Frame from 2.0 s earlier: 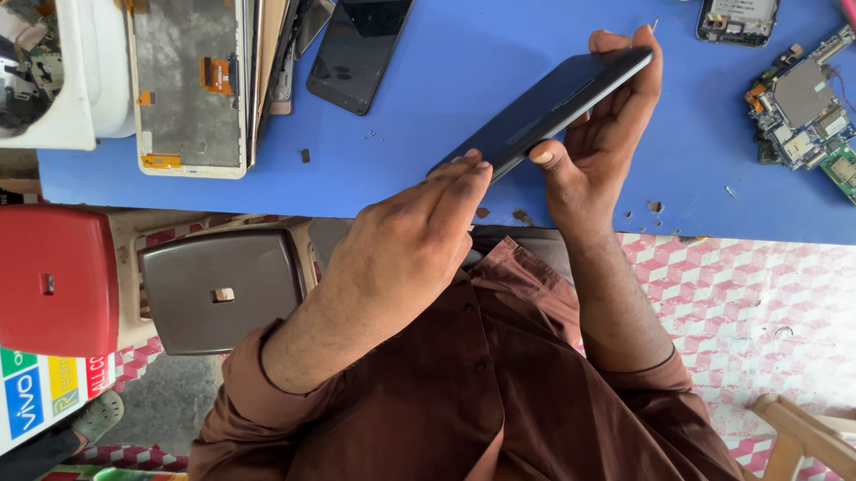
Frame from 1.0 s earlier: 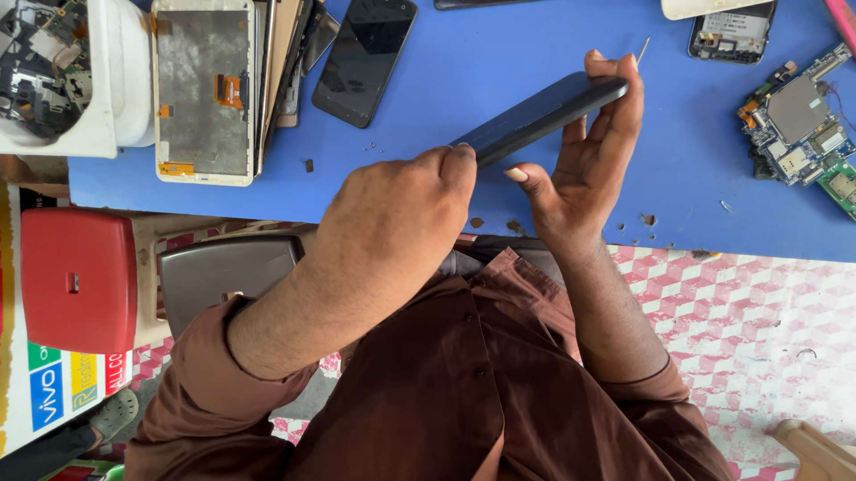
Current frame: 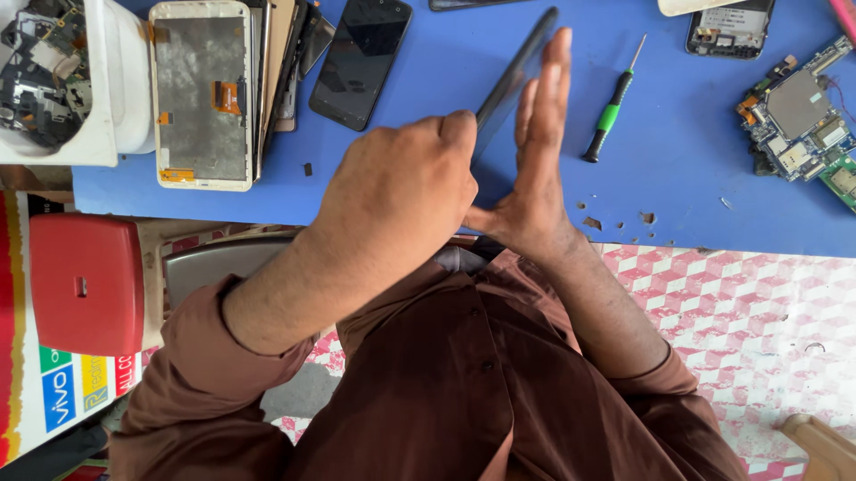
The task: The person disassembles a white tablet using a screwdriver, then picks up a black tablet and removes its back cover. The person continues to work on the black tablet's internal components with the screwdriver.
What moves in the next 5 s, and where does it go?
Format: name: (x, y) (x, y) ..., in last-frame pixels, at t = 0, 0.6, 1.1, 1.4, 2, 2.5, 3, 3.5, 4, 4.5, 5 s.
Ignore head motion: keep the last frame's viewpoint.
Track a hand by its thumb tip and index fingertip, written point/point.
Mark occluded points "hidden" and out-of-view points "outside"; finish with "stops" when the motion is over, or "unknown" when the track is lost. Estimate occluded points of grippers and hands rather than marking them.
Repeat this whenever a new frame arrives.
black tablet: (506, 96) (497, 91) (503, 102) (504, 110) (488, 123) (502, 117) (503, 106) (508, 101) (511, 101) (516, 97) (509, 94)
left hand: (460, 167)/(442, 151) (462, 145)/(463, 117) (476, 157)/(490, 81) (488, 161)/(497, 83) (470, 248)/(478, 144) (481, 231)/(484, 152) (467, 225)/(473, 156) (462, 222)/(476, 156) (466, 222)/(475, 157) (472, 213)/(478, 158) (495, 178)/(487, 103)
right hand: (426, 208)/(555, 79) (437, 227)/(509, 98) (460, 229)/(499, 122) (465, 229)/(505, 121) (478, 223)/(502, 127) (487, 216)/(503, 128) (476, 221)/(507, 124) (481, 217)/(516, 132) (478, 213)/(562, 94) (485, 208)/(556, 98) (473, 205)/(543, 97)

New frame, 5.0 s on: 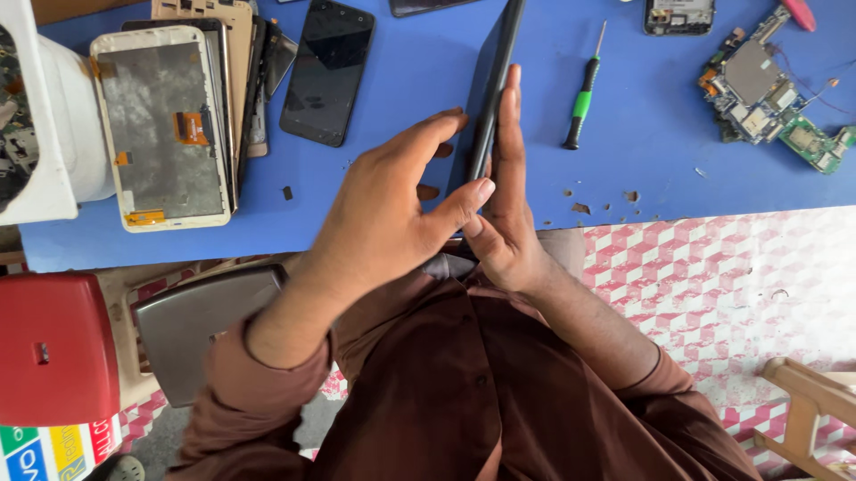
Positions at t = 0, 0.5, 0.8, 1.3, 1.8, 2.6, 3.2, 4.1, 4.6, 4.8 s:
black tablet: (487, 104) (481, 100) (484, 91) (477, 90) (479, 88) (462, 106) (456, 113) (470, 103) stops
left hand: (486, 187)/(466, 115) (478, 153)/(466, 121) (486, 146)/(480, 110) (487, 124)/(478, 102) (484, 104)/(461, 75) (480, 75)/outside (475, 78)/outside (494, 55)/outside (499, 87)/outside (498, 83)/outside
right hand: (468, 217)/(519, 102) (457, 216)/(511, 104) (456, 214)/(508, 105) (448, 216)/(493, 106) (454, 216)/(487, 106) (464, 209)/(486, 107) (459, 208)/(479, 112) (477, 215)/(497, 113) (487, 211)/(511, 112) (482, 207)/(496, 120)

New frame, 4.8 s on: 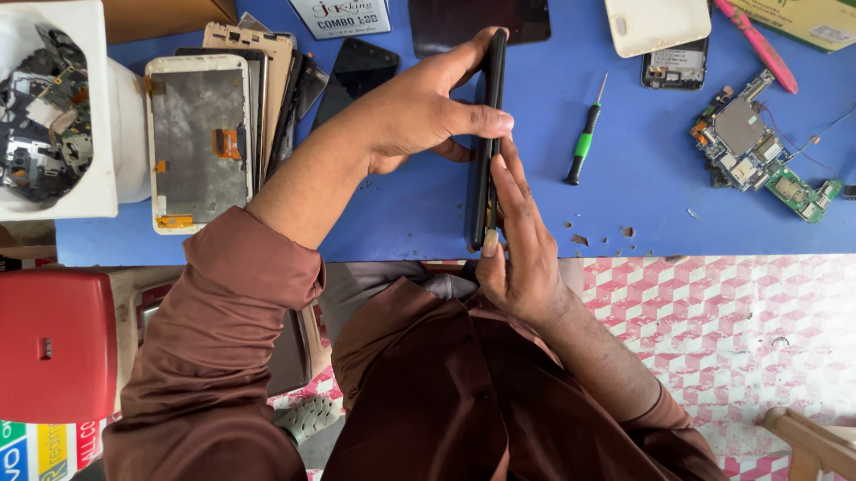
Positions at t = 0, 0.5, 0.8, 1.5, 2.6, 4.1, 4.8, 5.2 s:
left hand: (507, 127)/(494, 32) (506, 122)/(486, 27) (483, 239)/(463, 109) (475, 249)/(467, 170) (465, 235)/(458, 176) (457, 248)/(447, 159) (503, 137)/(489, 35) (484, 134)/(507, 22)
right hand: (487, 233)/(504, 158) (496, 230)/(507, 156) (515, 226)/(516, 158) (472, 246)/(486, 168) (455, 244)/(489, 195) (471, 249)/(495, 200) (455, 257)/(484, 204) (452, 249)/(473, 201)

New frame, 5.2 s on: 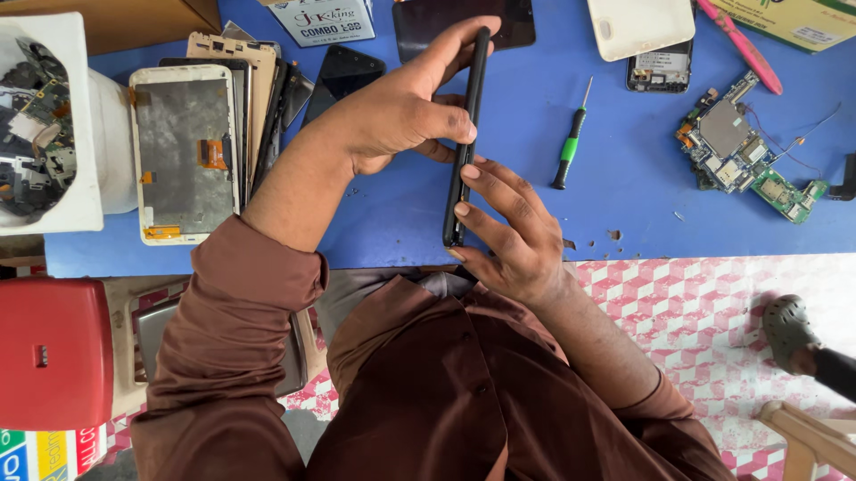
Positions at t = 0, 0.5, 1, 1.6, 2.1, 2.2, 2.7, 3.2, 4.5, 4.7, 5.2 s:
black tablet: (467, 140) (453, 139) (455, 141) (453, 143) (450, 140) (450, 140) (449, 143) (445, 107) (474, 177) (440, 190) (426, 197)
left hand: (469, 134)/(490, 23) (465, 111)/(478, 33) (463, 101)/(458, 35) (468, 81)/(456, 56) (471, 73)/(466, 47) (473, 69)/(472, 54) (468, 81)/(441, 19) (483, 259)/(468, 151) (382, 224)/(441, 149) (370, 183)/(453, 131) (385, 158)/(456, 149)
right hand: (439, 249)/(459, 201) (444, 240)/(455, 205) (450, 238)/(461, 206) (449, 239)/(461, 204) (446, 240)/(457, 208) (445, 243)/(459, 208) (459, 241)/(470, 203) (479, 196)/(480, 165) (595, 236)/(580, 184) (550, 253)/(546, 210) (472, 294)/(489, 248)

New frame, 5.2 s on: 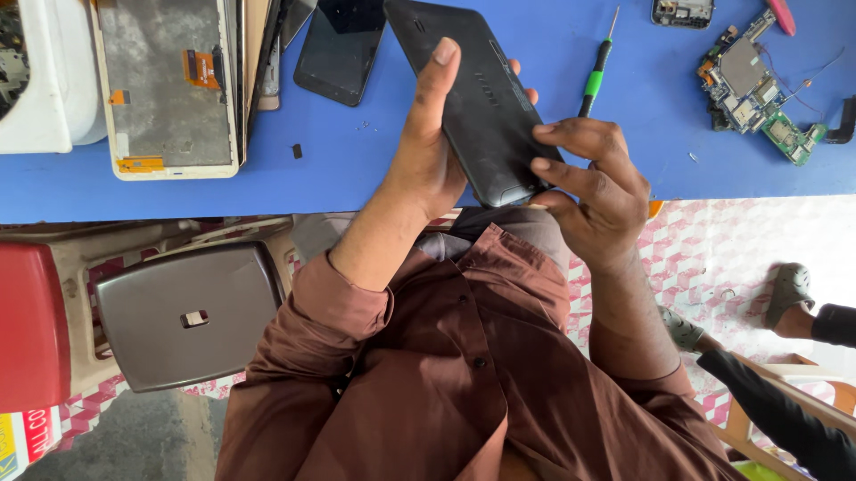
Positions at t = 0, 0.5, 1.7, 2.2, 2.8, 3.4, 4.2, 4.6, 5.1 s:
black tablet: (473, 102) (473, 107) (495, 113) (496, 105) (500, 107) (496, 102) (499, 98) (494, 89) (488, 96)
left hand: (439, 46)/(500, 54) (422, 77)/(499, 91) (507, 203)/(509, 98) (526, 207)/(511, 94) (551, 227)/(473, 78) (558, 224)/(471, 71) (537, 203)/(460, 80) (526, 191)/(451, 75) (485, 202)/(428, 100)
right hand: (519, 208)/(539, 159) (522, 206)/(532, 162) (569, 205)/(573, 168) (554, 207)/(563, 170) (566, 204)/(583, 167) (552, 194)/(575, 167) (558, 165)/(563, 150) (535, 164)/(548, 147) (489, 200)/(509, 158)

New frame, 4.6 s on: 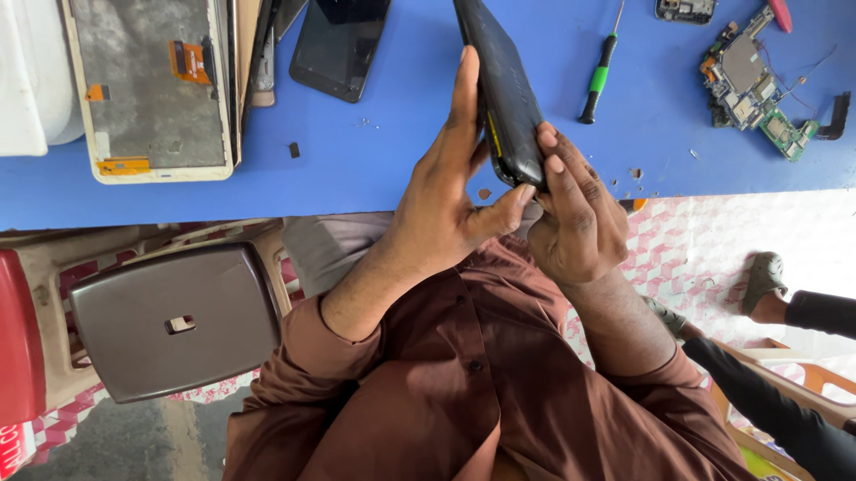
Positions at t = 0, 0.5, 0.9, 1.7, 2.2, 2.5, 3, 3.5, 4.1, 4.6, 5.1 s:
black tablet: (503, 87) (494, 93) (484, 90) (480, 92) (485, 94) (476, 90) (535, 77) (547, 85) (512, 59) (504, 51) (503, 47)
left hand: (535, 195)/(457, 71) (488, 204)/(429, 96) (476, 193)/(421, 93) (459, 180)/(417, 92) (449, 184)/(423, 92) (451, 174)/(416, 91) (504, 209)/(496, 115) (516, 190)/(492, 68) (516, 124)/(494, 2) (509, 124)/outside (508, 115)/(485, 10)
right hand: (543, 166)/(559, 149) (494, 202)/(516, 159) (478, 195)/(496, 149) (496, 191)/(519, 139) (494, 182)/(524, 132) (490, 193)/(519, 141) (503, 194)/(560, 66) (508, 199)/(559, 68) (502, 167)/(526, 21) (514, 157)/(524, 18) (539, 114)/(534, 2)

